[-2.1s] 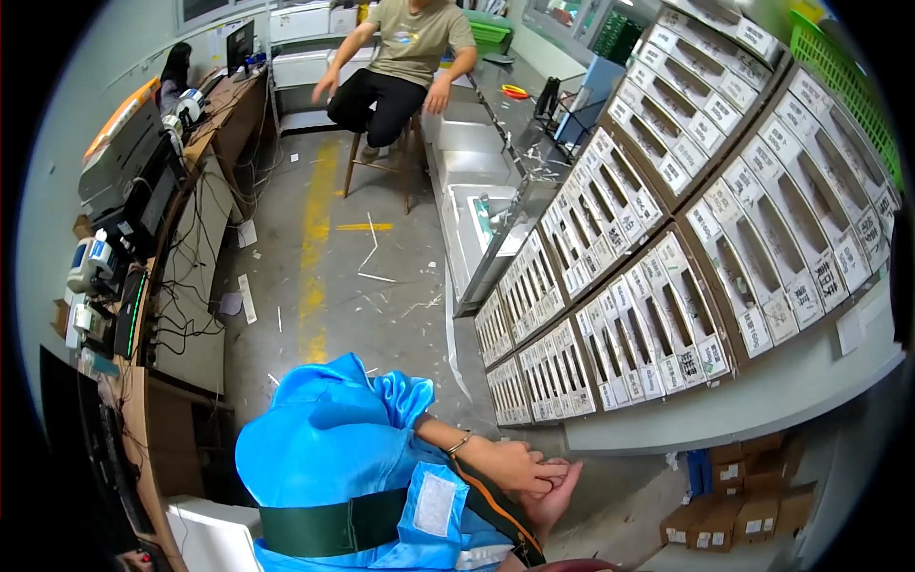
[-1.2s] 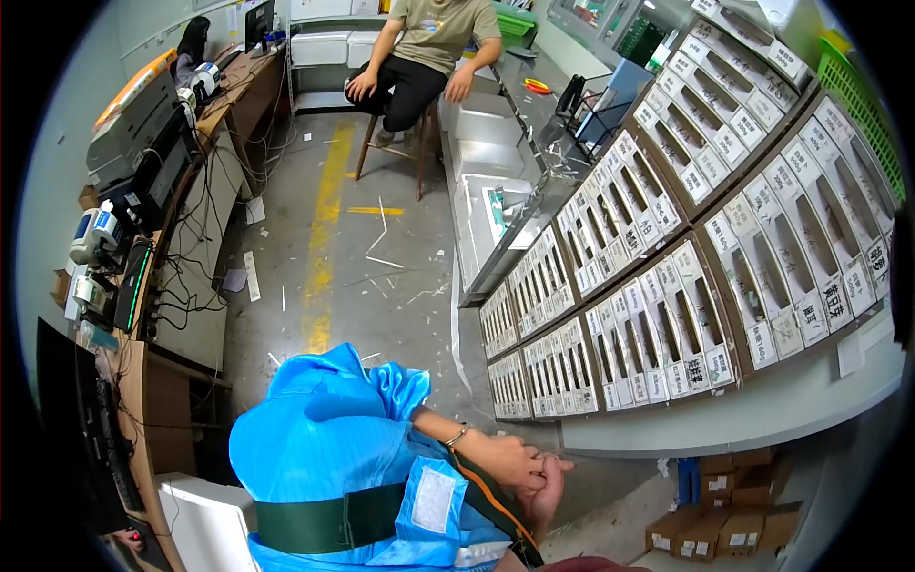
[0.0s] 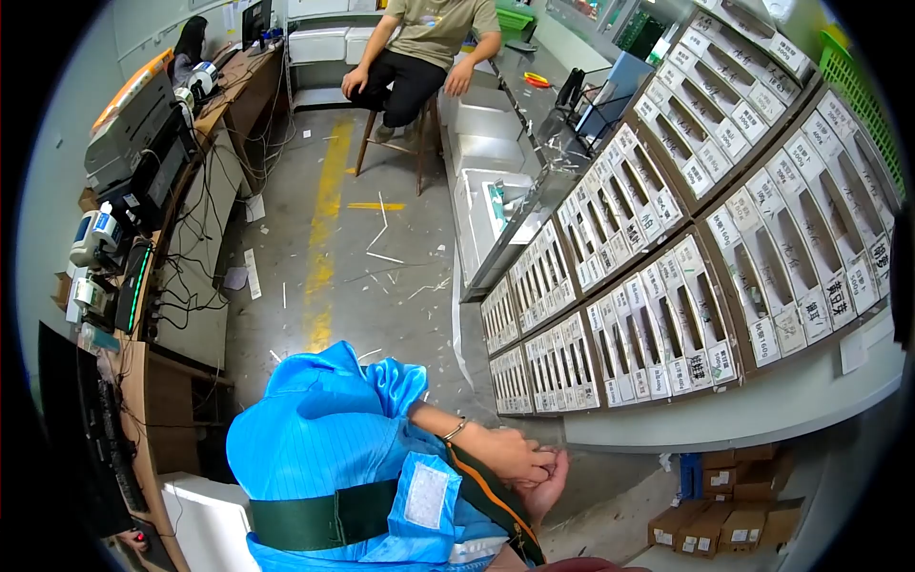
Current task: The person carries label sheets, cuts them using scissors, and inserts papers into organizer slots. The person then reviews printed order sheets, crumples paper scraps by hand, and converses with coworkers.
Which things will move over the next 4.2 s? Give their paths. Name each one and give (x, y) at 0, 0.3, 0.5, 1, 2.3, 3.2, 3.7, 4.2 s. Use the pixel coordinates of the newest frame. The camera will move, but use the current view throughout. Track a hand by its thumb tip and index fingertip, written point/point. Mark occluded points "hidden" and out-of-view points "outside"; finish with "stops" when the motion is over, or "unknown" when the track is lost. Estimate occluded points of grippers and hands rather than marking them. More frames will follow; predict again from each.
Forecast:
left hand: (518, 479)/(534, 474) (521, 475)/(534, 471) (519, 475)/(535, 472) (516, 478)/(537, 473) (515, 478)/(543, 475) (521, 498)/(548, 496) (532, 500)/(563, 498) (545, 509)/(569, 504)
right hand: (566, 453)/(550, 452) (563, 452)/(545, 447) (556, 453)/(543, 449) (574, 453)/(554, 446) (569, 458)/(555, 450) (582, 477)/(566, 477) (577, 478)/(562, 474) (611, 492)/(588, 493)

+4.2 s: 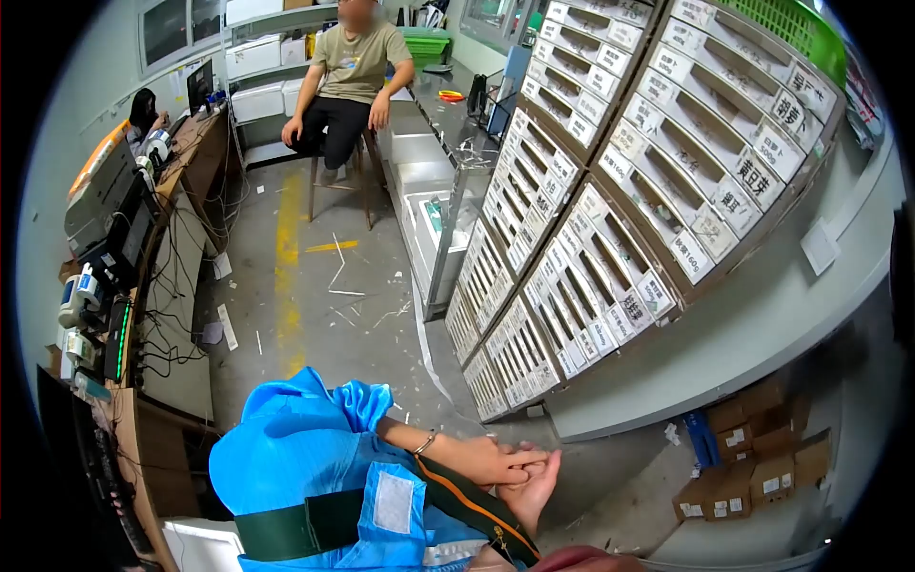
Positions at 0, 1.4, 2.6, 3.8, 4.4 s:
left hand: (500, 482)/(523, 472) (497, 463)/(519, 452) (508, 459)/(527, 437) (447, 420)/(467, 398) (468, 440)/(498, 420)
right hand: (558, 449)/(529, 451) (534, 423)/(517, 426) (545, 417)/(524, 425) (472, 361)/(460, 370) (510, 383)/(487, 394)

